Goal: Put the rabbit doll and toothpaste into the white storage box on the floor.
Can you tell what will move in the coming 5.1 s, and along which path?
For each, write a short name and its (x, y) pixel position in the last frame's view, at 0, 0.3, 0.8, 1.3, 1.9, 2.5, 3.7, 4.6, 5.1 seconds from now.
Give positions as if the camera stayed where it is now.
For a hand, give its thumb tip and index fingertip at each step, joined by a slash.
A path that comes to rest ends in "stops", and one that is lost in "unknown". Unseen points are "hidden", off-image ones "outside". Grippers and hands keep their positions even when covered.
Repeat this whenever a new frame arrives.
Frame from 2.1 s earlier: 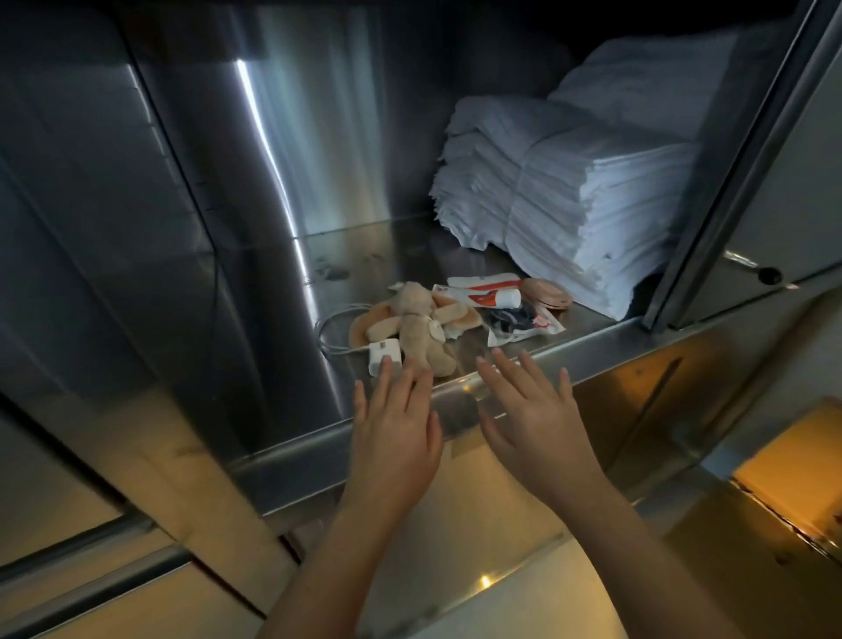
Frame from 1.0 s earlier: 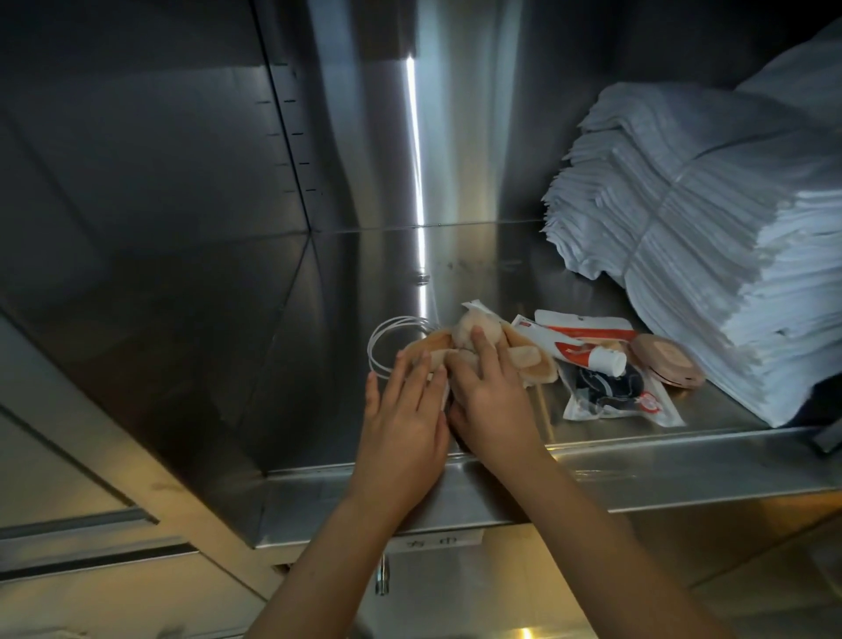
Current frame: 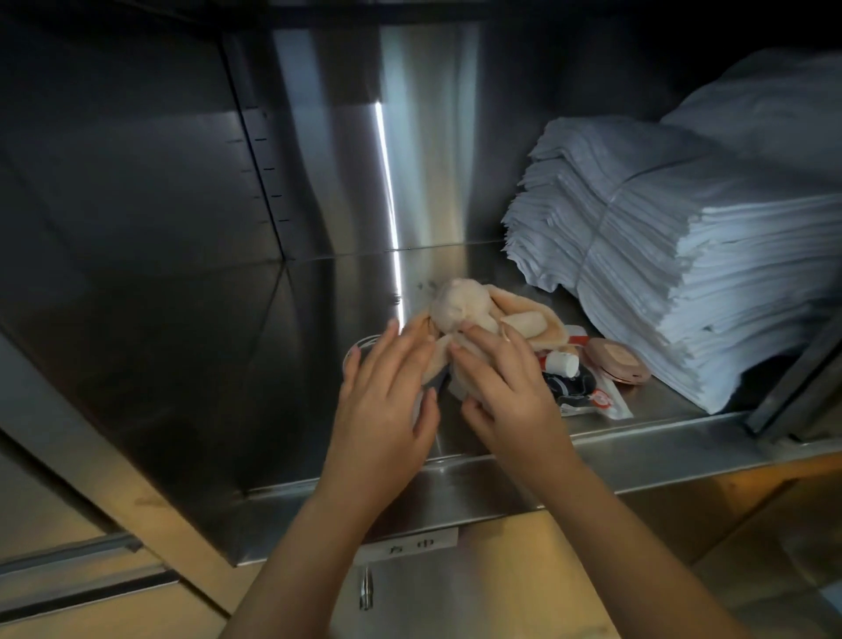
beige plush rabbit doll: (471, 336) (465, 368) (413, 404) (410, 393) (434, 371) (431, 379) hidden hidden hidden
red and white toothpaste tube: (554, 361) (554, 361) (554, 361) (554, 361) (515, 337) (513, 311) hidden hidden hidden
left hand: (432, 386)/(430, 335) (448, 400)/(455, 328) (422, 429)/(439, 352) (414, 405)/(443, 349) (436, 389)/(460, 330) (440, 372)/(449, 319) unknown
right hand: (471, 379)/(457, 339) (466, 413)/(464, 355) (449, 456)/(458, 395) (532, 386)/(520, 347) (522, 348)/(508, 340) (512, 346)/(500, 327) unknown

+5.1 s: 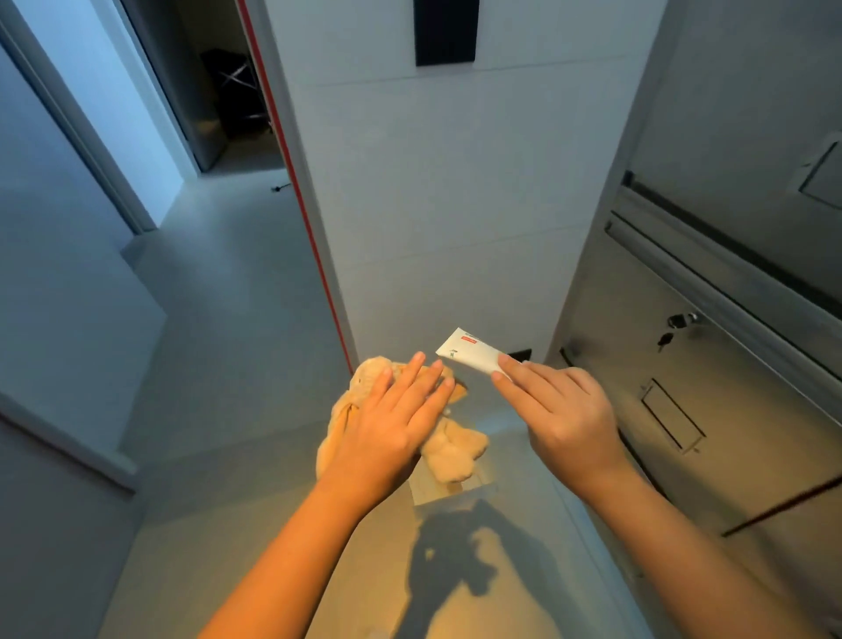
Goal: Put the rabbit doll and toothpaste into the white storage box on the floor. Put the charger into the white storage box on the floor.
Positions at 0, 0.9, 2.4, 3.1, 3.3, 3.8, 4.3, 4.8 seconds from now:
beige plush rabbit doll: (400, 422) (421, 369) (428, 464) (422, 466) (422, 468) hidden hidden hidden
red and white toothpaste tube: (482, 356) (460, 336) (450, 451) (446, 459) (446, 471) (451, 463) (451, 463) hidden
left hand: (410, 443)/(437, 384) (426, 382)/(446, 349) (419, 481)/(438, 463) (430, 471)/(439, 453) (437, 476)/(438, 454) (441, 449)/(439, 432) (464, 397)/(462, 376) (511, 301)/(504, 271)
right hand: (523, 371)/(500, 369) (478, 349)/(470, 351) (460, 465)/(455, 456) (451, 469)/(447, 460) (450, 470)/(445, 458) (452, 454)/(447, 438) (477, 391)/(479, 374) (527, 303)/(535, 279)

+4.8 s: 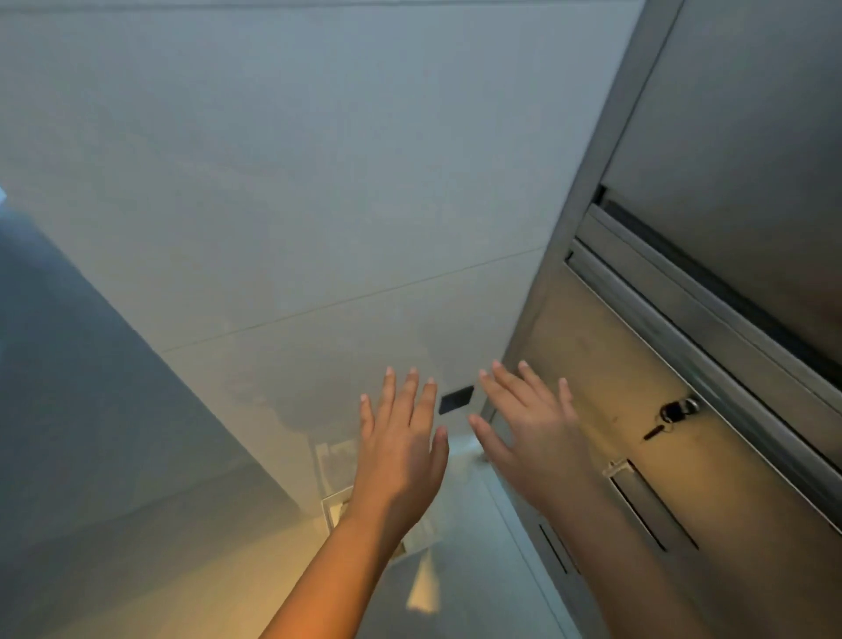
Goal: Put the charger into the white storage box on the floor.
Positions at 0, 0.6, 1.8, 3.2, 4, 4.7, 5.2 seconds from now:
left hand: (442, 415)/(429, 362) outside unknown
right hand: (468, 417)/(478, 369) outside unknown

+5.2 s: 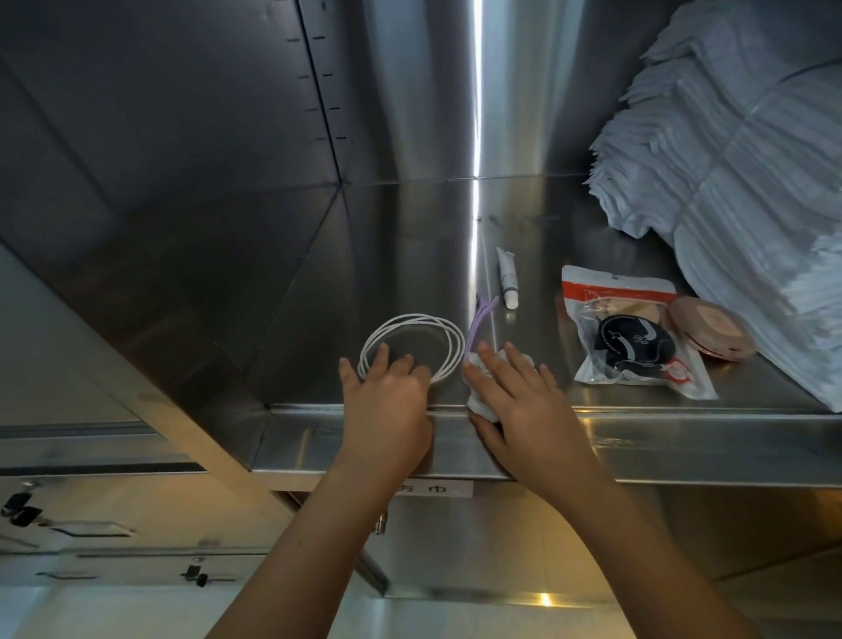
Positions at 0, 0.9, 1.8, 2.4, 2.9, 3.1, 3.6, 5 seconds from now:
white charger with coiled cable: (413, 358) (409, 369) outside outside outside outside outside outside
grey fabric scrunchie: (495, 385) (479, 400) outside outside outside outside outside hidden
left hand: (415, 398)/(423, 359) (393, 422)/(391, 406) outside unknown
right hand: (476, 417)/(471, 367) (505, 404)/(468, 366) outside outside outside outside outside outside

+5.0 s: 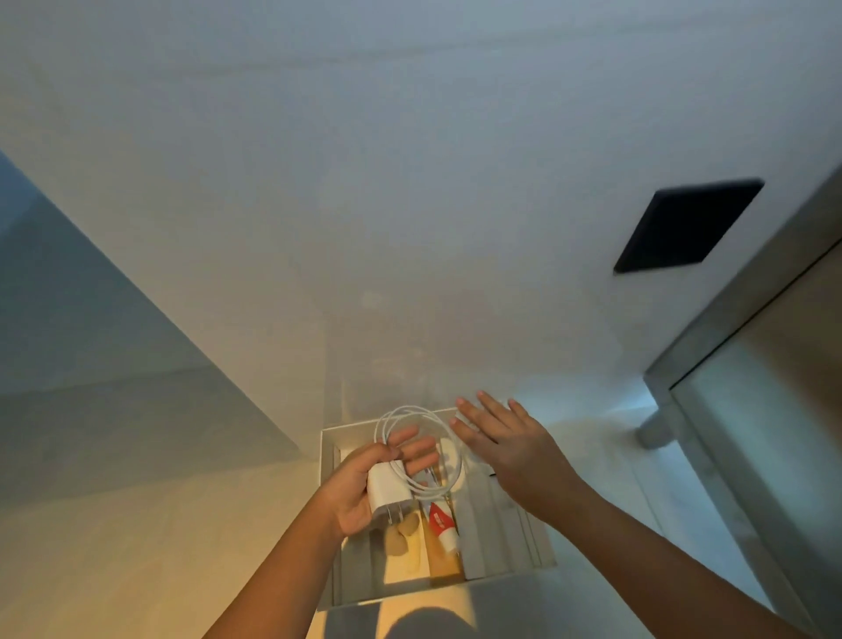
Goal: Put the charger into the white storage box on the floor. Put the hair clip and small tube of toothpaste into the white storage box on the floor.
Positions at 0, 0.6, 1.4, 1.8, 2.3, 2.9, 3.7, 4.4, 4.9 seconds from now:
white charger with coiled cable: (404, 468) (415, 494) (426, 475) (427, 479) (427, 479) hidden hidden hidden hidden
left hand: (406, 457)/(424, 434) (417, 490)/(429, 475) (414, 478)/(406, 427) (402, 490)/(397, 443) (417, 478)/(401, 449) unknown
right hand: (501, 470)/(462, 426) (487, 482)/(455, 453) (451, 480)/(432, 446) (422, 501)/(423, 455) (455, 475)/(455, 424) unknown

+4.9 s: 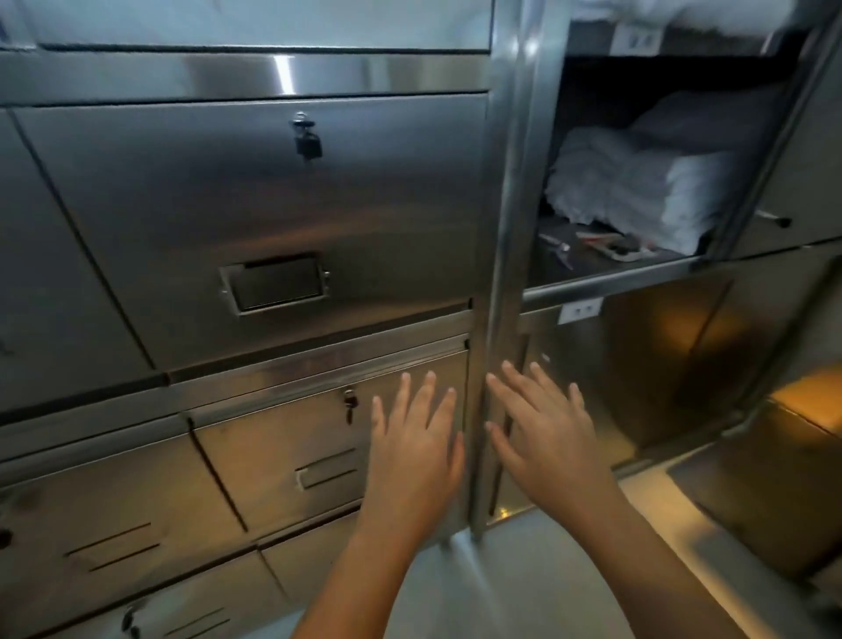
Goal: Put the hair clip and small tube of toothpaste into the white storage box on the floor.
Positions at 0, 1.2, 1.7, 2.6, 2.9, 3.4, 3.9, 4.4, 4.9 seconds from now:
purple hair clip: (562, 258) (562, 258) (562, 258) (556, 258) (553, 261) (548, 264) (544, 267) (544, 241) (556, 273)
left hand: (464, 424)/(457, 371) (619, 275)/(620, 253) (594, 258)/(584, 241) (569, 266)/(558, 256) (566, 268)/(554, 260) (554, 260)/(537, 249) (545, 270)/(539, 256) (556, 242)/(554, 232) (570, 259)/(562, 253)
right hand: (483, 416)/(481, 360) (641, 275)/(644, 250) (607, 251)/(601, 233) (565, 254)/(559, 245) (575, 262)/(566, 251) (565, 255)/(558, 238) (567, 261)/(553, 245) (575, 258)/(558, 236) (590, 275)/(572, 249)

